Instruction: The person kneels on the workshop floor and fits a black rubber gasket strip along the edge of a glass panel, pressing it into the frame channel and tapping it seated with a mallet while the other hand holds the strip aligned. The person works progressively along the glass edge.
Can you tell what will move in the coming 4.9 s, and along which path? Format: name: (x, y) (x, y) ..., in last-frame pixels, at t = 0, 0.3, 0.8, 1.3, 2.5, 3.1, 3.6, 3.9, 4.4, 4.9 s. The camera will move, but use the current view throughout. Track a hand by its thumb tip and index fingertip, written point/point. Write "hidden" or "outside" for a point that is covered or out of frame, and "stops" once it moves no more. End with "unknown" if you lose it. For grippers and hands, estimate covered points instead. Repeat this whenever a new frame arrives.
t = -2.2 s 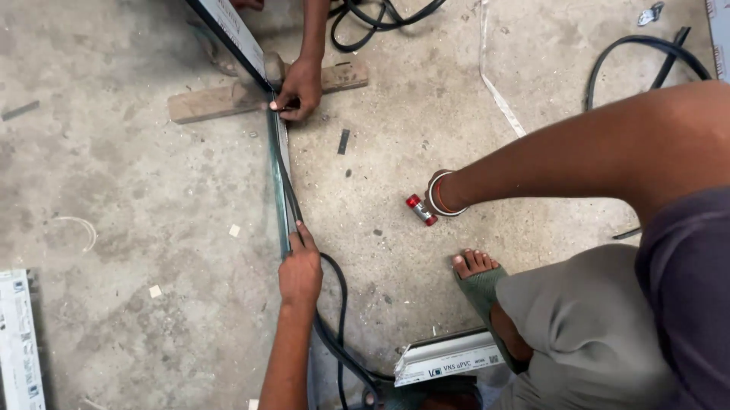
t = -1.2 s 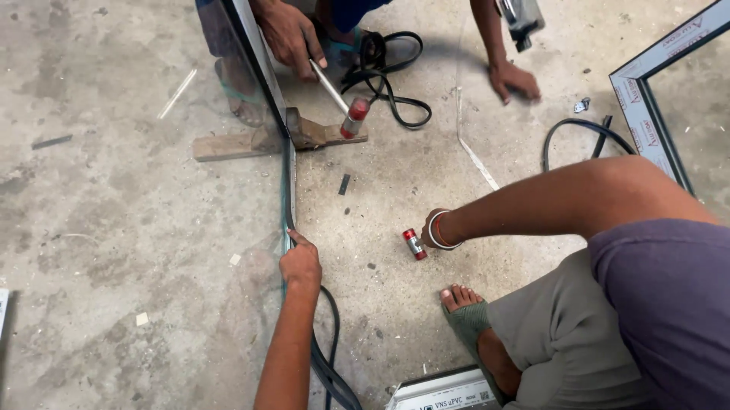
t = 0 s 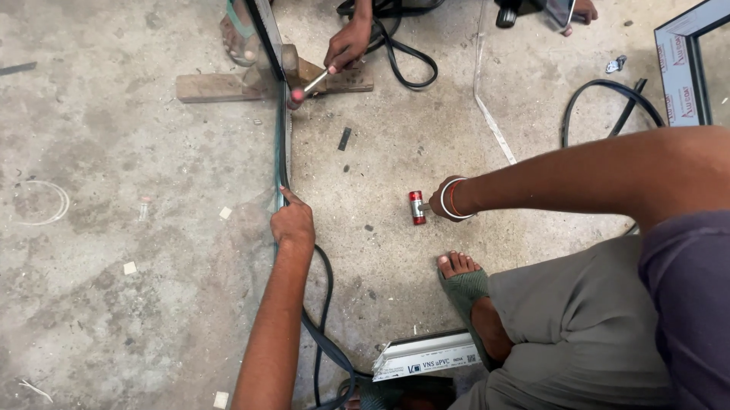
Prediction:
red-faced mallet with metal handle: (424, 207) (423, 207) (424, 206) (408, 175) (407, 163) (436, 179) (436, 177) (438, 175) (433, 179) (432, 180)
long black rubber gasket strip: (301, 235) (299, 233) (300, 234) (306, 241) (305, 240) (319, 228) (320, 223) (319, 222) (313, 226) (316, 231)
left hand: (298, 218)/(278, 187) (297, 224)/(278, 185) (297, 219)/(278, 187) (313, 208)/(310, 189) (361, 175)/(368, 150) (330, 206)/(331, 205) (331, 202)/(332, 201) (329, 204)/(329, 203) (323, 209)/(324, 208) (324, 211)/(325, 211)
right hand: (455, 213)/(449, 208) (456, 212)/(450, 206) (457, 213)/(452, 208) (446, 191)/(434, 170) (438, 169)/(428, 156) (464, 183)/(459, 174) (465, 184)/(459, 173) (467, 183)/(460, 171) (463, 185)/(455, 172) (461, 187)/(454, 175)

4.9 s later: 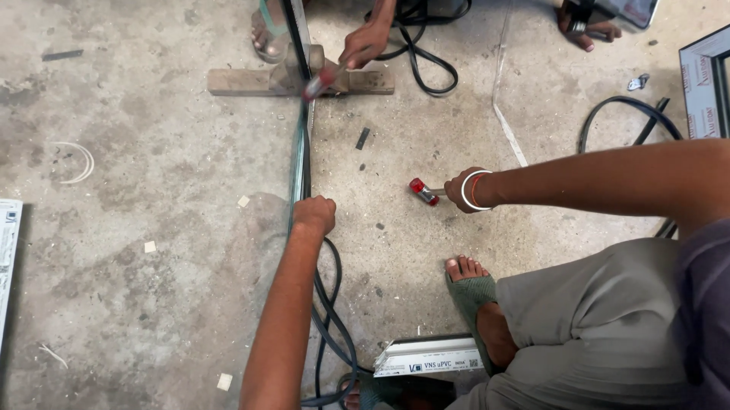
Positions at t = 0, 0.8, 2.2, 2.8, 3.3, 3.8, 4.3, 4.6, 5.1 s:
red-faced mallet with metal handle: (436, 191) (433, 195) (435, 203) (337, 142) (317, 151) (320, 141) (325, 149) (316, 160) (312, 152)
long black rubber gasket strip: (315, 230) (317, 247) (322, 247) (318, 230) (327, 228) (323, 233) (325, 231) (326, 230) (321, 239)
left hand: (325, 211)/(326, 211) (326, 222)/(317, 214) (313, 219)/(303, 181) (303, 216)/(292, 185) (301, 215)/(296, 188) (300, 214)/(294, 189) (308, 215)/(297, 193) (306, 214)/(296, 192) (305, 217)/(291, 194)
right hand: (463, 201)/(458, 189) (461, 205)/(456, 191) (462, 214)/(458, 200) (342, 158)/(340, 139) (321, 163)/(324, 139) (318, 154)/(318, 127) (320, 162)/(324, 138) (319, 170)/(320, 146) (315, 166)/(317, 144)

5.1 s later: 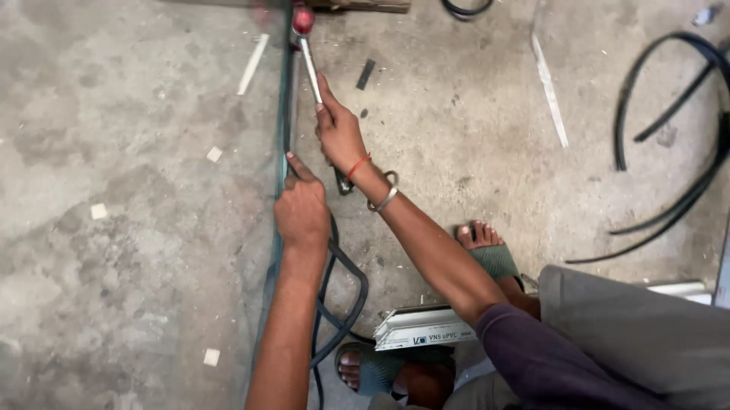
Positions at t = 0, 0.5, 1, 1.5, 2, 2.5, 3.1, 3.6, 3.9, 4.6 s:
red-faced mallet with metal handle: (317, 91) (324, 97) (315, 107) (313, 101) (325, 118) (316, 124) (316, 125) (303, 130) (322, 163) (332, 208)
long black rubber gasket strip: (328, 233) (328, 240) (328, 231) (327, 230) (326, 239) (323, 236) (306, 232) (300, 225) (298, 229) (295, 228)
left hand: (305, 193)/(285, 159) (308, 200)/(281, 163) (310, 195)/(281, 161) (314, 196)/(284, 163) (313, 198)/(285, 165) (306, 201)/(282, 168) (301, 205)/(283, 189) (300, 209)/(282, 197) (302, 218)/(285, 204) (301, 216)/(296, 203)
right hand: (321, 115)/(326, 78) (314, 111)/(317, 76) (316, 120)/(319, 91) (320, 115)/(323, 80) (318, 127)/(325, 93) (322, 133)/(328, 101) (304, 138)/(306, 102) (310, 143)/(311, 110) (322, 174)/(321, 147) (335, 221)/(336, 193)

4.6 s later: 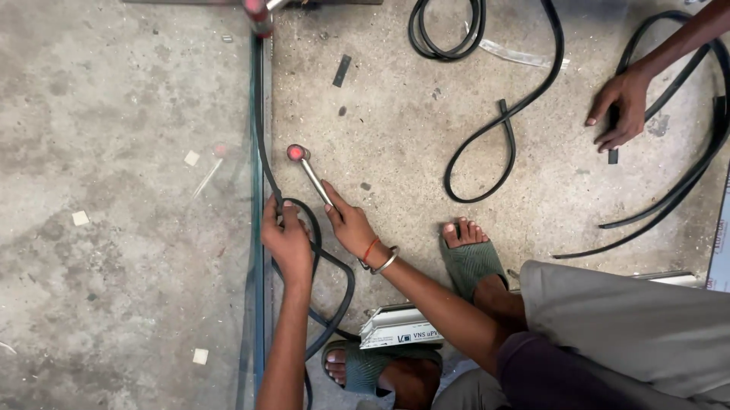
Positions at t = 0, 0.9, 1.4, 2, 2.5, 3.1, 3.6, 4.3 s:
red-faced mallet with metal handle: (323, 194) (330, 194) (332, 193) (336, 192) (338, 190) (339, 191) (340, 190) (342, 186)
long black rubber gasket strip: (285, 216) (314, 218) (316, 227) (319, 229) (323, 230) (323, 229) (322, 228) (325, 224)
left hand: (290, 204)/(284, 191) (303, 186)/(287, 176) (307, 185)/(302, 180) (302, 188)/(289, 178) (303, 186)/(289, 175) (304, 186)/(291, 176) (305, 189)/(290, 177) (305, 184)/(295, 175)
right hand: (327, 206)/(326, 177) (335, 207)/(331, 180) (336, 206)/(331, 181) (339, 205)/(334, 181) (341, 204)/(336, 182) stops

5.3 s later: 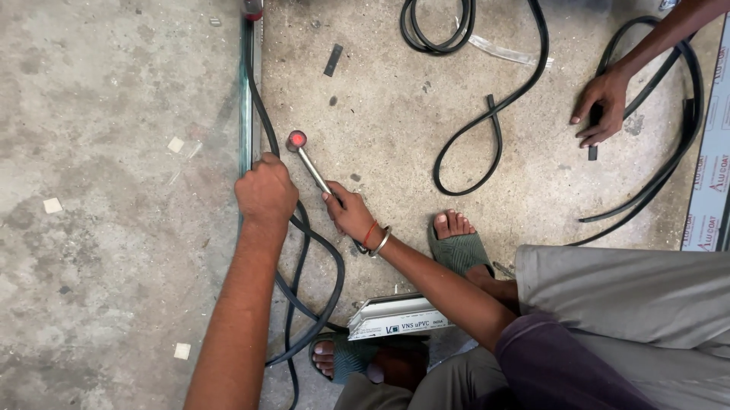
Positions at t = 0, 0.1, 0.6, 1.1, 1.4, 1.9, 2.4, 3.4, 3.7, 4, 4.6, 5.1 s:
red-faced mallet with metal handle: (321, 182) (321, 183) (319, 183) (316, 193) (315, 192) (318, 196) stops
long black rubber gasket strip: (294, 220) (295, 220) (298, 219) (272, 272) (253, 323) (255, 344) (259, 337) (278, 313) stops
left hand: (276, 176)/(267, 169) (276, 176)/(267, 169) (279, 176)/(271, 173) (243, 232)/(266, 245) (241, 322)/(261, 331) (247, 357)/(271, 366) (256, 353)/(280, 358) (280, 335)/(304, 333) (280, 336)/(303, 334) (279, 335)/(302, 333) (279, 333)/(302, 332) (280, 330)/(303, 327)
right hand: (323, 195)/(318, 185) (323, 195)/(318, 186) (323, 196)/(317, 188) (320, 206)/(315, 200) (318, 205)/(314, 203) (320, 205)/(314, 200) (318, 210)/(313, 206) (318, 211)/(315, 209) stops

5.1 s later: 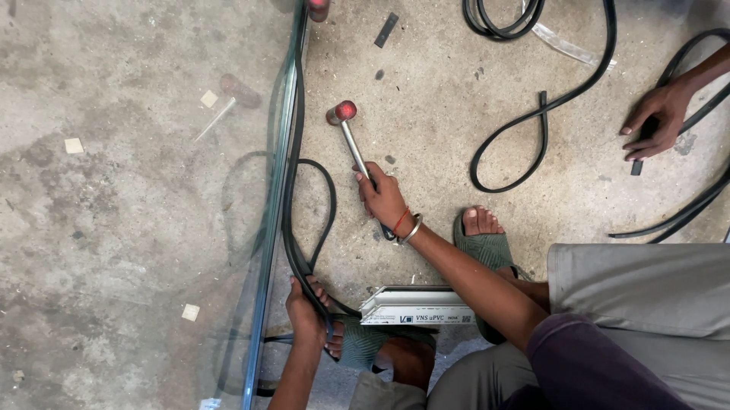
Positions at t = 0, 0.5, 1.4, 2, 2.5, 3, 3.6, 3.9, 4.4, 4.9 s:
red-faced mallet with metal handle: (359, 161) (360, 162) (360, 161) (367, 158) (370, 158) (374, 151) (386, 146) (385, 144) (390, 141) (390, 139)
long black rubber gasket strip: (292, 257) (292, 258) (294, 254) (299, 243) (297, 234) (300, 231) (293, 197) (299, 208) (311, 209) (311, 210)
left hand: (291, 277)/(313, 280) (289, 274)/(313, 276) (290, 271)/(315, 272) (293, 264)/(316, 266) (293, 257)/(316, 261) (302, 255)/(316, 257) (308, 233)/(314, 239) (300, 237)/(315, 239) (312, 236)/(327, 238) (312, 233)/(328, 237)
right hand: (358, 174)/(353, 171) (357, 176)/(353, 173) (359, 175)/(355, 171) (363, 174)/(360, 169) (366, 170)/(363, 166) (368, 167)/(365, 163) (378, 167)/(380, 156) (376, 163)/(377, 153) (381, 159)/(381, 149) (382, 158)/(382, 148)

